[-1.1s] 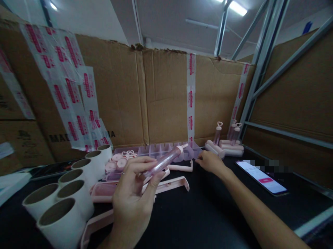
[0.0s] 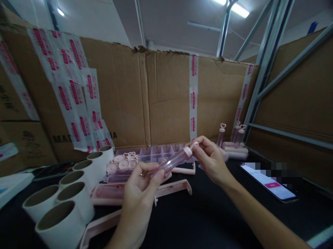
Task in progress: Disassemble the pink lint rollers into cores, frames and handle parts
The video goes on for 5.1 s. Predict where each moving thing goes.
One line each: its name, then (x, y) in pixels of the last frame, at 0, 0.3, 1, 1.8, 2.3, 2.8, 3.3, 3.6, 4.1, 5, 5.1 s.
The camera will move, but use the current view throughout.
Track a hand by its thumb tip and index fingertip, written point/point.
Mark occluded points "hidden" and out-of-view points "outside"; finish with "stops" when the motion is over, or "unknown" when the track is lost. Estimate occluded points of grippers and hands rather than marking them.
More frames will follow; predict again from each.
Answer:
translucent pink handle tube: (172, 163) (170, 164) (168, 174) (166, 179) (168, 182) (169, 186) (170, 191) (169, 193) (168, 195) (173, 187) (173, 187)
pink heart-loop end cap: (190, 149) (190, 149) (179, 162) (168, 174) (170, 175) (170, 179) (171, 185) (171, 188) (170, 191) (172, 185) (172, 185)
left hand: (164, 170)/(158, 170) (164, 175)/(157, 173) (164, 183)/(170, 167) (169, 179)/(166, 168) (171, 182)/(169, 179) (177, 184)/(178, 178) (185, 187)/(187, 191) (186, 187)/(182, 205) (188, 190)/(177, 208) (178, 188)/(179, 187) (179, 189)/(179, 187)
right hand: (193, 147)/(193, 150) (194, 149)/(189, 142) (176, 162)/(180, 158) (172, 168)/(168, 175) (179, 166)/(168, 171) (180, 168)/(174, 179) (182, 172)/(175, 183) (182, 175)/(174, 185) (182, 179)/(175, 190) (180, 174)/(176, 185) (180, 174)/(177, 185)

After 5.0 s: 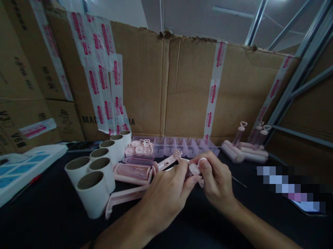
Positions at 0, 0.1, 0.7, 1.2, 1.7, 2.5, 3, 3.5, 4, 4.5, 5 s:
translucent pink handle tube: (188, 174) (188, 174) (188, 173) (188, 173) (196, 191) (211, 227) (211, 234) (206, 219) (175, 172) (154, 154) (123, 167)
pink heart-loop end cap: (197, 167) (196, 168) (194, 167) (194, 168) (198, 173) (188, 147) (139, 143) (135, 146) (135, 146) (135, 146) hidden
left hand: (194, 175)/(194, 175) (195, 175)/(194, 174) (193, 175)/(190, 168) (199, 172)/(198, 181) (205, 176)/(193, 192) (226, 248)/(217, 216) outside/(216, 220) (219, 239)/(214, 211) (180, 165)/(176, 163) (217, 245)/outside outside
right hand: (198, 161)/(193, 171) (199, 161)/(194, 171) (198, 160)/(195, 173) (198, 158)/(195, 170) (201, 164)/(195, 175) (194, 144)/(190, 147) (146, 138)/(149, 137) (148, 134)/(150, 136) (190, 180)/(181, 170) (163, 160)/(166, 162) (136, 168)/(137, 167)

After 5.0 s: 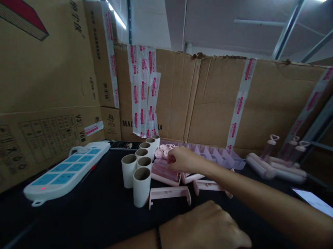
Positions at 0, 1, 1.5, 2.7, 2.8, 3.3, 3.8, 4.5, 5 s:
translucent pink handle tube: (162, 164) (170, 159) stops
pink lint roller with heart handle: (262, 163) (262, 163) (261, 158) (248, 178) (263, 169) (261, 198) (256, 191) (226, 170) (226, 169)
translucent roller cover: (260, 168) (260, 168) (259, 162) (242, 188) (238, 185) (276, 205) (293, 213) (284, 176) (266, 159)
left hand: outside (244, 242)/(233, 243) (240, 234)/(231, 240) (242, 181)/(228, 171) (238, 177)/(223, 166) (250, 190)/(249, 178) (274, 220)/(261, 191) (240, 178)/(228, 165) (237, 170)/(229, 165)
right hand: (170, 167)/(170, 166) (256, 142)/(257, 144) (260, 149)/(263, 148) (269, 166)/(256, 167) (285, 161)/(273, 162) (259, 178)/(254, 173) (248, 155)/(241, 164) (278, 199)/(267, 182) (261, 161)/(269, 165)

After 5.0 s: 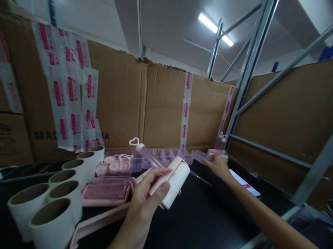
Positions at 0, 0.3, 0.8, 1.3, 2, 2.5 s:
pink lint roller with heart handle: (166, 178) (168, 178) (167, 180) (177, 193) (176, 178) (171, 178)
translucent roller cover: (202, 158) (197, 157) (192, 157) stops
left hand: (170, 179)/(170, 172) (169, 179)/(170, 173) (171, 179)/(171, 174) (178, 198)/(175, 160) (178, 186)/(172, 167) (174, 182)/(168, 169)
right hand: (204, 158)/(209, 161) (199, 159)/(200, 156) (199, 158)/(200, 155) (175, 184)/(169, 180) (186, 170)/(182, 169) (230, 165)/(223, 158)

